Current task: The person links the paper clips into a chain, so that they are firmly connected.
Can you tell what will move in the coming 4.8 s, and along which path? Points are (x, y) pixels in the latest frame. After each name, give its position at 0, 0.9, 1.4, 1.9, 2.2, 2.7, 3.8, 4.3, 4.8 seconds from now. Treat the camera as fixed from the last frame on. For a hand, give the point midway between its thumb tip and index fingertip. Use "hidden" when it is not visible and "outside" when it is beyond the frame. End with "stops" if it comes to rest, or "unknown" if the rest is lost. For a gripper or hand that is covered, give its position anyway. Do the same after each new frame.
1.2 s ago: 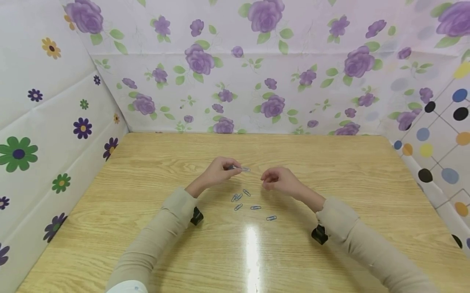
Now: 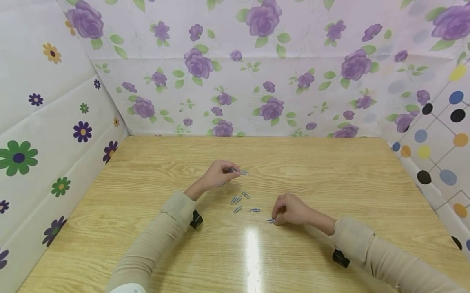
blue paper clip: (270, 221) (272, 194) (266, 180) (253, 171) (249, 173) (247, 175) (247, 175) (247, 176) hidden
right hand: (270, 219) (270, 196) (262, 180) (250, 171) (245, 172) (245, 174) (247, 171) (247, 172) (252, 176)

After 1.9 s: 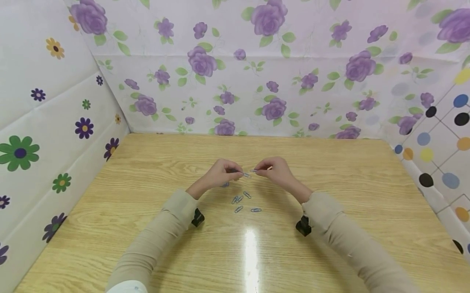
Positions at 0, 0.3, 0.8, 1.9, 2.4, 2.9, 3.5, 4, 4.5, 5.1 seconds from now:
blue paper clip: (256, 210) (256, 210) (256, 210) (256, 210) (256, 210) (256, 210) (256, 210) (255, 210) (256, 209) (259, 196)
right hand: (252, 170) (247, 172) (247, 173) (250, 171) (249, 172) (254, 176) (257, 200) (251, 209) (253, 206) (256, 189)

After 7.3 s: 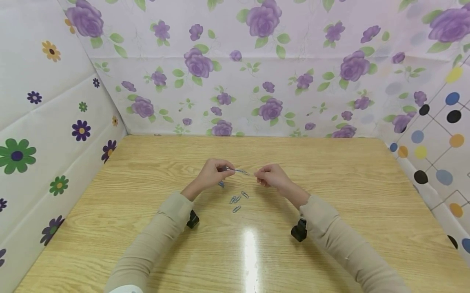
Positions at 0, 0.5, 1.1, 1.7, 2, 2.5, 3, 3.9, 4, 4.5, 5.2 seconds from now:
chain of blue paper clips: (229, 172) (229, 172) (230, 175) (231, 179) (231, 179) (227, 179) (226, 182) (228, 182) stops
blue paper clip: (245, 195) (245, 195) (245, 195) (245, 195) (245, 195) (245, 195) (245, 195) (251, 191) (253, 186) (250, 173) (245, 172)
right hand: (252, 175) (238, 175) (244, 175) (242, 175) (242, 175) (243, 187) (241, 193) (249, 187) (250, 183) (250, 170) (244, 169)

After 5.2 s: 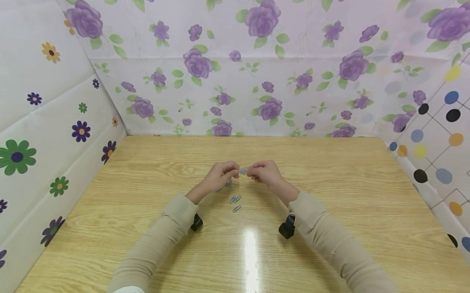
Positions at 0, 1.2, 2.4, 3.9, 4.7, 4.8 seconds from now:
chain of blue paper clips: (229, 181) (235, 177) (221, 186) (222, 191) stops
blue paper clip: (237, 199) (237, 199) (237, 199) (255, 187) (248, 180) (247, 178)
left hand: (236, 172) (242, 173) (223, 178) (223, 185) stops
right hand: (244, 169) (249, 169) (239, 191) (250, 186) (247, 175) (244, 176)

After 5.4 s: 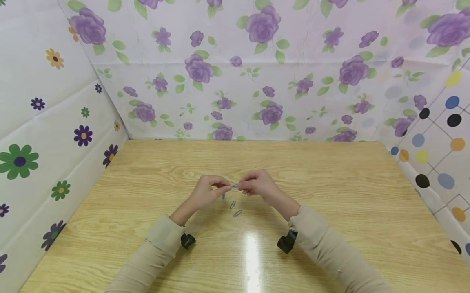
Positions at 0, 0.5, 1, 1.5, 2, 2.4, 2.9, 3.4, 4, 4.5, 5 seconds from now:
chain of blue paper clips: (225, 194) (225, 193) (224, 192) (227, 191) (224, 195) (220, 199) (218, 200) (218, 200) (220, 200) (220, 202) (225, 202)
blue paper clip: (237, 213) (237, 213) (237, 213) (237, 213) (237, 213) (237, 213) (237, 213) (238, 215) (242, 210) (250, 202) (253, 192)
left hand: (229, 187) (228, 186) (226, 185) (229, 185) (229, 189) (223, 189) (218, 192) (214, 195) (218, 196) (220, 195) (228, 196)
right hand: (235, 184) (235, 186) (236, 188) (238, 186) (238, 186) (242, 196) (238, 208) (236, 212) (241, 211) (248, 203) (247, 191)

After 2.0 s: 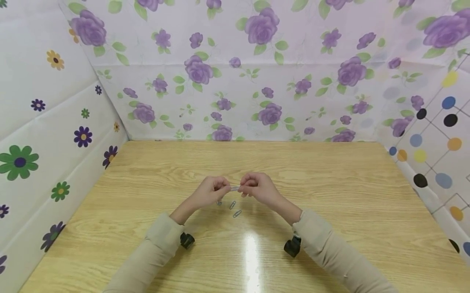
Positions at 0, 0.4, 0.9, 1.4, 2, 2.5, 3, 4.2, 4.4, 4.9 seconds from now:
blue paper clip: (237, 214) (237, 214) (237, 214) (237, 215) (241, 211) (249, 202) (252, 192) (241, 194) stops
left hand: (228, 189) (223, 189) (217, 192) (214, 195) (218, 196) (220, 195) (228, 196) (232, 192) (232, 192) (229, 194)
right hand: (238, 186) (242, 197) (238, 208) (236, 213) (240, 211) (248, 204) (247, 191) (239, 192) (239, 193) (242, 191)

